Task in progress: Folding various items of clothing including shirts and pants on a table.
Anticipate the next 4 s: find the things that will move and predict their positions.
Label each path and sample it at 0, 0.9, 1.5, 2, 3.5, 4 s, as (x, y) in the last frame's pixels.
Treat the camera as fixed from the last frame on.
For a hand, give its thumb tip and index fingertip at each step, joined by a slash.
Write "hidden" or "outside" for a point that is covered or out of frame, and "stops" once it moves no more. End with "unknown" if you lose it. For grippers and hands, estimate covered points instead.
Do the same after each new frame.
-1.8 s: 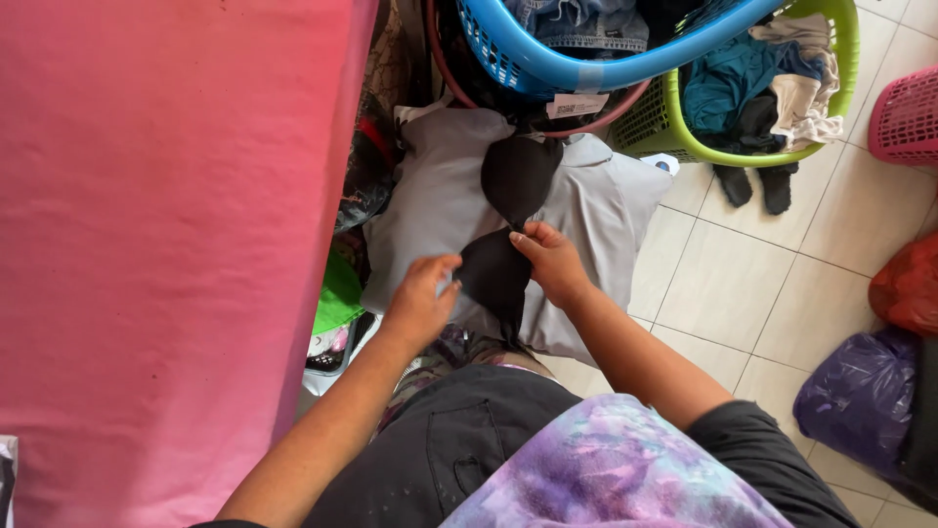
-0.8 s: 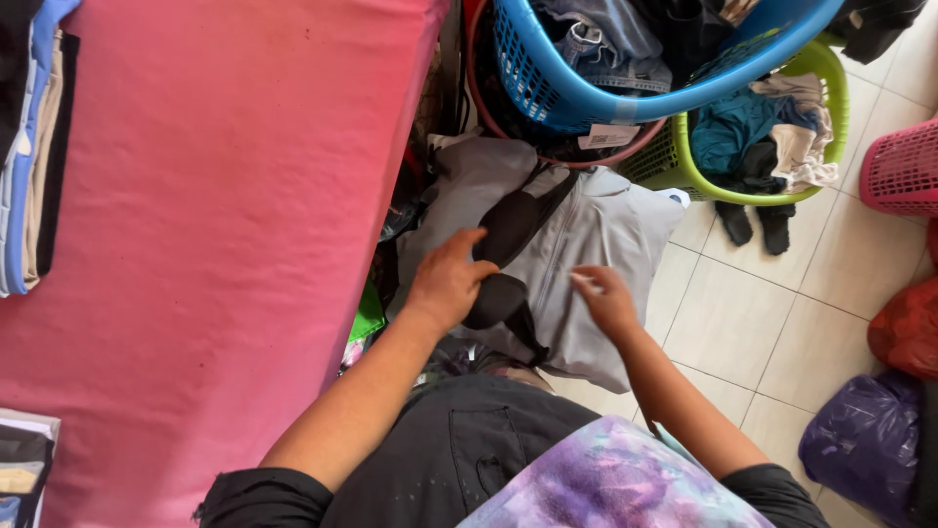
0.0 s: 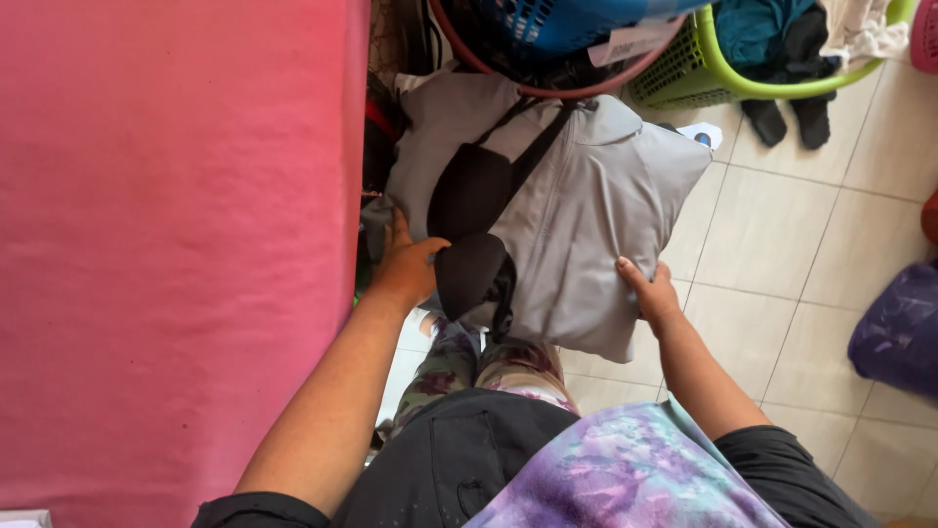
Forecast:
black bra: (473, 235) (507, 300) outside outside outside outside
grey zip-up jacket: (550, 220) (568, 274) (438, 351) stops
left hand: (442, 262)/(449, 246) (481, 319)/(495, 308) (312, 486)/(305, 479) (288, 460)/(299, 428) (64, 512)/(9, 484) (196, 506)/(137, 442)
right hand: (622, 263)/(650, 262) (620, 308)/(657, 284) (434, 474)/(403, 427) (372, 469)/(360, 432) (376, 403)/(368, 384) outside/(93, 504)

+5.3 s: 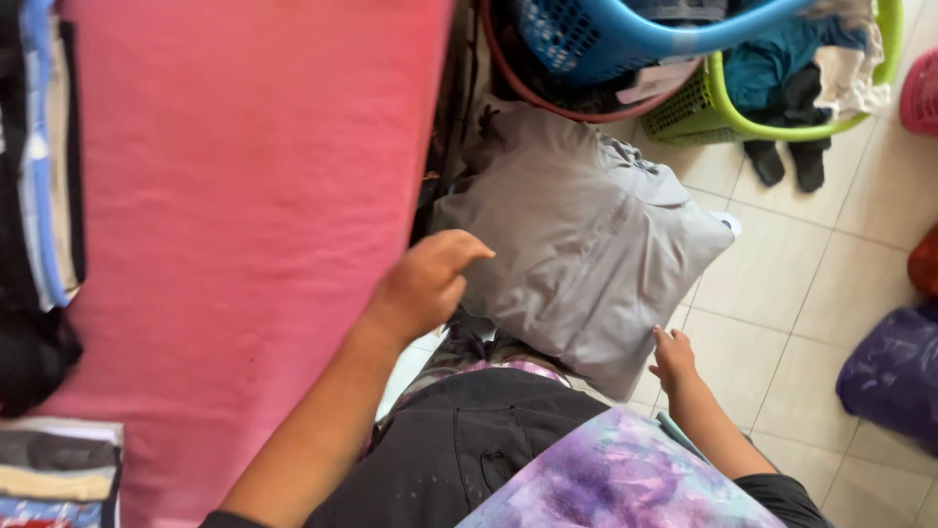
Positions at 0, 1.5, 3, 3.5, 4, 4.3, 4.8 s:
grey zip-up jacket: (579, 242) (607, 214) (10, 280) (166, 293) (229, 254) (276, 199) (236, 214)
left hand: (459, 276)/(484, 253) (441, 240)/(429, 237) outside outside/(234, 483) (387, 361)/(407, 327) (380, 382)/(374, 387) (86, 328)/(88, 334)
right hand: (654, 327)/(669, 329) (694, 328)/(674, 342) unknown

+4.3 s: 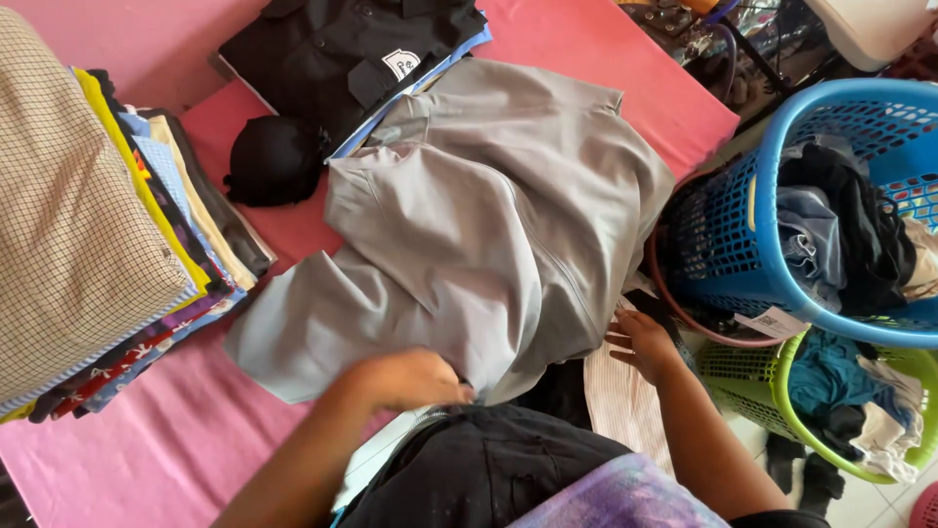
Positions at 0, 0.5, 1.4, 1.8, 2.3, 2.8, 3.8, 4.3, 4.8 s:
grey zip-up jacket: (476, 235) (473, 229) (480, 263) (479, 259) (355, 231) (322, 227) (412, 70) (398, 23) outside
left hand: (468, 387)/(447, 392) (347, 218)/(334, 221) (407, 173)/(390, 165) (402, 185)/(383, 193) (182, 89)/(194, 86) outside outside unknown
right hand: (623, 313)/(613, 313) (625, 273)/(632, 259) (646, 244)/(646, 233) (655, 268)/(660, 259) (655, 293)/(653, 276) (674, 168)/(634, 162) unknown

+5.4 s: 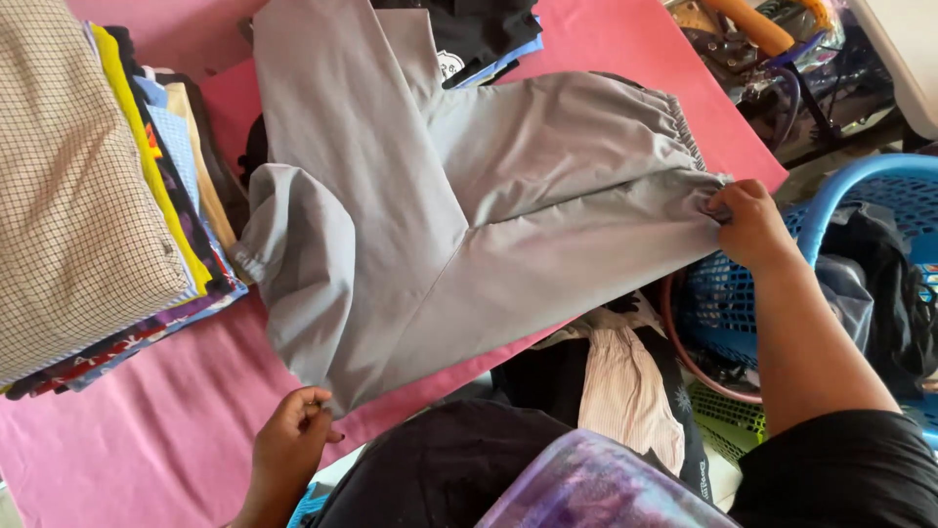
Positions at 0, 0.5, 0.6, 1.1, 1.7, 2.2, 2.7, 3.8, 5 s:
grey zip-up jacket: (454, 235) (452, 227) (457, 237) (432, 229) (384, 226) (400, 232) (415, 230) (440, 214) (468, 214)
left hand: (324, 410)/(327, 397) (335, 402)/(324, 392) (339, 404)/(329, 395) (316, 373)/(333, 327) (343, 386)/(341, 358) (341, 384)/(306, 343) (351, 387)/(325, 352) (346, 372)/(347, 359) (347, 378)/(361, 357)
right hand: (724, 226)/(713, 204) (618, 234)/(624, 201) (618, 229)/(625, 201) (364, 122)/(346, 106) (264, 82)/(265, 88) (306, 89)/(308, 88) (282, 172)/(277, 170) (586, 47)/(596, 55) (737, 252)/(729, 214)

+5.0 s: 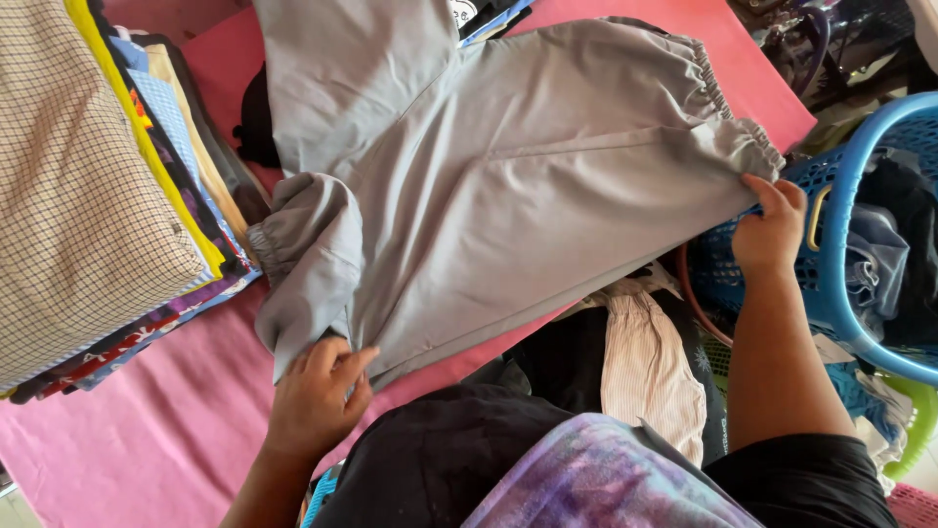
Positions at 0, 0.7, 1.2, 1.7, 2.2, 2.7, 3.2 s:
grey zip-up jacket: (476, 198) (460, 195) (476, 205) (465, 195) (453, 198) (481, 244) (479, 246)
left hand: (364, 381)/(375, 357) (309, 387)/(306, 355) (332, 190)/(312, 156) (300, 186)/(285, 180) (276, 207)/(272, 201) (309, 338)/(312, 323) (324, 339)/(315, 322)
right hand: (758, 219)/(748, 180) (665, 174)/(675, 158) (671, 65)/(679, 49) (655, 76)/(644, 32) (686, 53)/(687, 49) (713, 185)/(695, 178) (397, 192)/(380, 168)

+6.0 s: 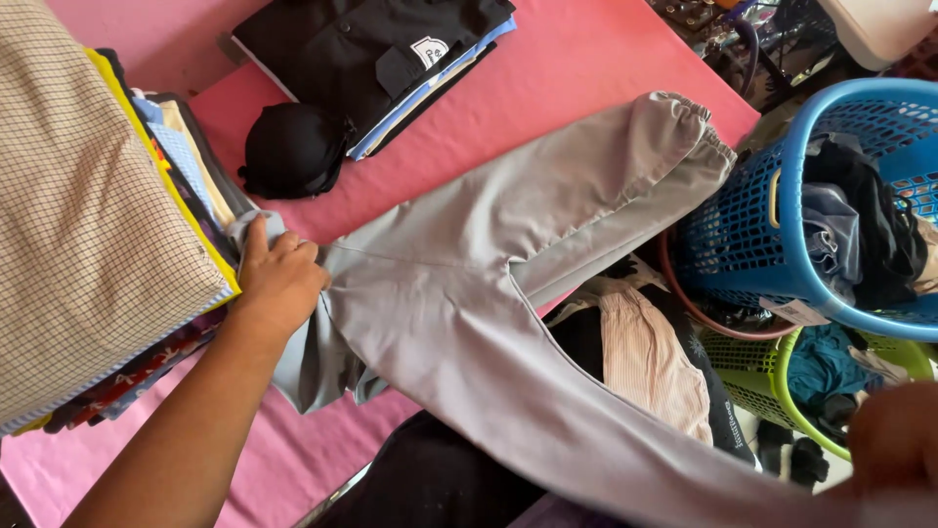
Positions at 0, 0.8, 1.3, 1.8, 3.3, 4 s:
grey zip-up jacket: (484, 279) (510, 247) (492, 241) (501, 253) (473, 237) (516, 219)
left hand: (315, 275)/(313, 282) (349, 280)/(330, 271) (282, 269)/(254, 241) (278, 327)/(267, 305) (292, 440)/(271, 389) (366, 348)/(375, 319)
right hand: (932, 373)/(901, 354) (702, 120)/(726, 94) (656, 129)/(664, 105) (672, 150)/(698, 122) (386, 396)/(366, 385) (416, 391)/(411, 295)

